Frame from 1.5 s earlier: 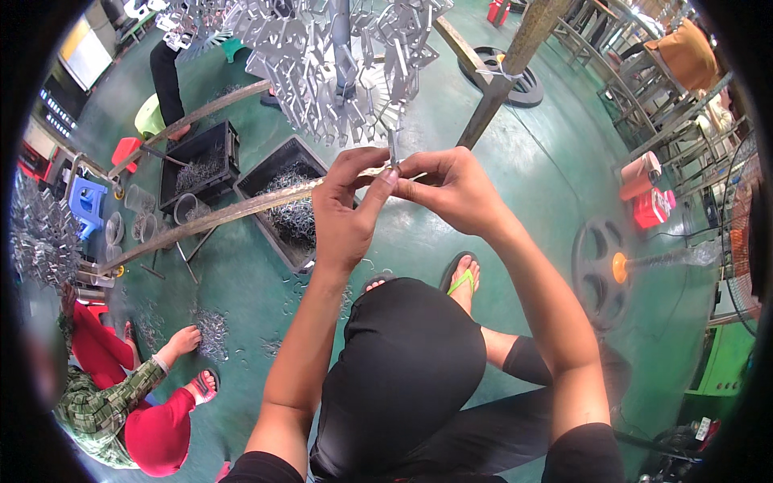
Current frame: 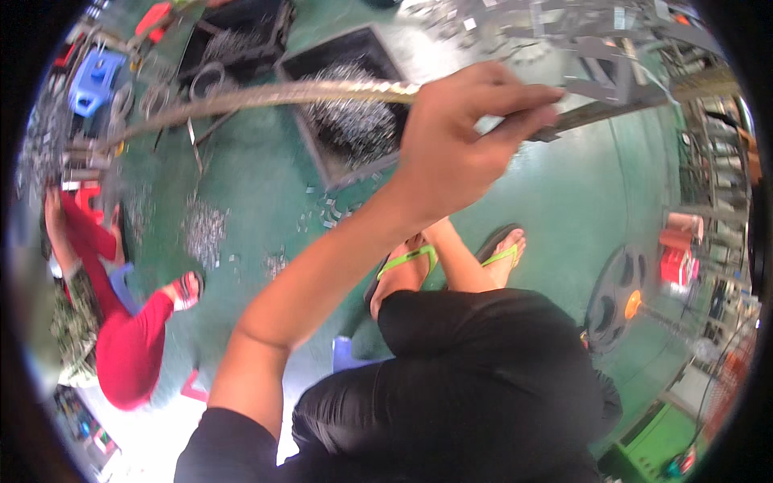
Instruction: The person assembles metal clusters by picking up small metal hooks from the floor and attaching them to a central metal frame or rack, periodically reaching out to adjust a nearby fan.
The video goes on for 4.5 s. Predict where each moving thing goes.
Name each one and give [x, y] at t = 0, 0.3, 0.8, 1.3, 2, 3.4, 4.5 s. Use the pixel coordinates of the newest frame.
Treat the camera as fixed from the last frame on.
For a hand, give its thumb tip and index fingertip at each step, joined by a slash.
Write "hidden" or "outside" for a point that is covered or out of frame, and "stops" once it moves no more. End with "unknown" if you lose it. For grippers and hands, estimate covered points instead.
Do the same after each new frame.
rack of silver metal brackets: [556, 27] [556, 27] [556, 27] [556, 27] outside outside hidden
small curved metal hook: hidden [490, 157] [555, 125] [542, 61] [536, 50] hidden hidden
left hand: [549, 121]/[553, 97] [546, 120]/[546, 102] [547, 140]/[549, 118] [528, 78]/[534, 86] [520, 60]/[531, 65] [475, 30]/[486, 38] [469, 69]/[482, 77]
right hand: [401, 191]/[409, 186] [467, 157]/[474, 155] [554, 142]/[557, 126] [546, 70]/[545, 55] [546, 53]/[549, 48] [530, 39]/[541, 43] [530, 78]/[539, 80]

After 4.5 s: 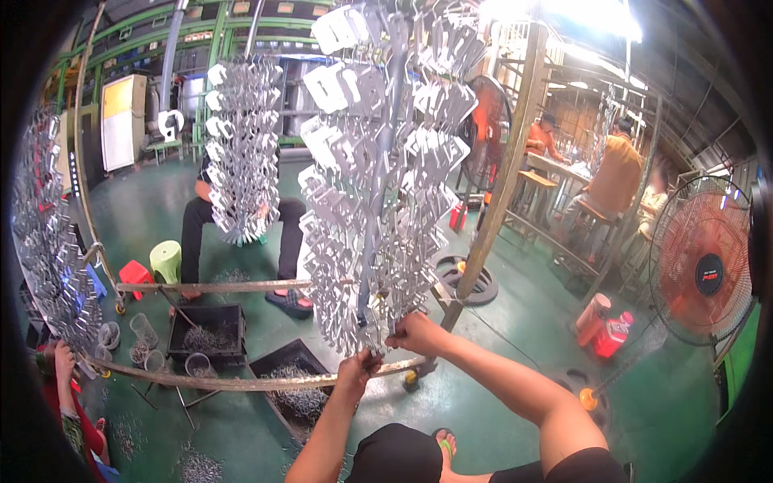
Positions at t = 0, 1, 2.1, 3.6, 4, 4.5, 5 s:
rack of silver metal brackets: [380, 181] [359, 246] [367, 299] [364, 274] [364, 274] [372, 259] [374, 254]
left hand: [364, 348]/[374, 350] [366, 341]/[373, 339] [375, 348]/[384, 348] [351, 356]/[360, 357] [349, 356]/[362, 357] [357, 362]/[367, 359] [352, 354]/[364, 361]
right hand: [390, 342]/[398, 339] [394, 332]/[401, 328] [396, 343]/[402, 336] [389, 364]/[399, 358] [364, 359]/[372, 363] [355, 353]/[363, 360] [382, 347]/[398, 345]

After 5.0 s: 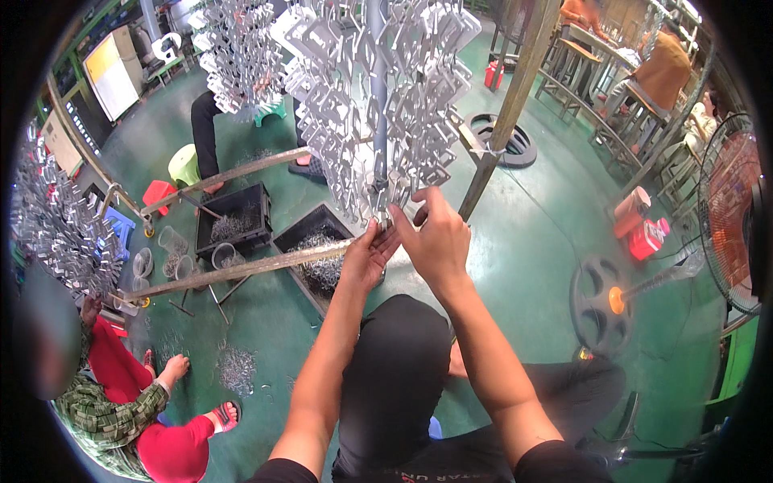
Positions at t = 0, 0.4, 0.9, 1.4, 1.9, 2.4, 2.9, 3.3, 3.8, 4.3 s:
rack of silver metal brackets: [379, 99] [372, 65] [369, 30] [369, 32] [370, 39] [376, 61] [371, 37] [375, 21] [379, 33] [386, 100]
left hand: [370, 219]/[383, 227] [358, 222]/[380, 228] [357, 91]/[348, 87] [381, 85]/[373, 58] [382, 72]/[365, 62] [377, 56]/[357, 61] [384, 55]/[366, 44] [393, 43]/[376, 33] [384, 1]/outside [390, 11]/[362, 10]
right hand: [397, 210]/[416, 206] [395, 176]/[405, 164] [384, 119]/[399, 110] [394, 108]/[408, 117] [394, 115]/[404, 112] [390, 110]/[398, 112] [390, 114]/[403, 109] [401, 109]/[412, 110] [410, 115]/[421, 113] [405, 175]/[429, 160]

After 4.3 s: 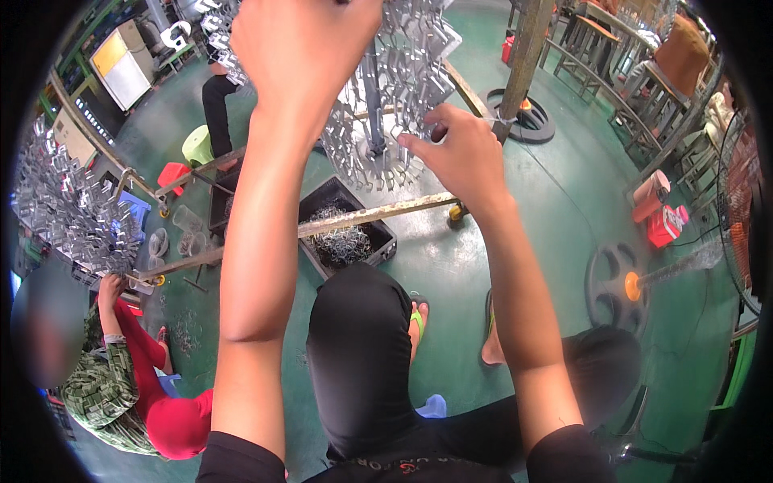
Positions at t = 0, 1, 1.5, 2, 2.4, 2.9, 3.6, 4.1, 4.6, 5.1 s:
rack of silver metal brackets: [382, 66] [375, 111] [387, 145] stops
left hand: outside [418, 186]/[418, 170] [443, 159]/[429, 143] [469, 166]/[459, 163] [491, 186]/[480, 179] [502, 191]/[491, 178] [494, 186]/[483, 176] [467, 174]/[452, 160] [421, 172]/[416, 156] [422, 172]/[415, 154]
right hand: [406, 141]/[433, 127] [422, 171]/[426, 165] [440, 164]/[446, 161] [460, 200]/[461, 191] [385, 295]/[382, 280] [339, 328]/[329, 314] [393, 314]/[397, 303] [383, 307]/[392, 303] [437, 208]/[445, 197] [435, 204]/[442, 192]

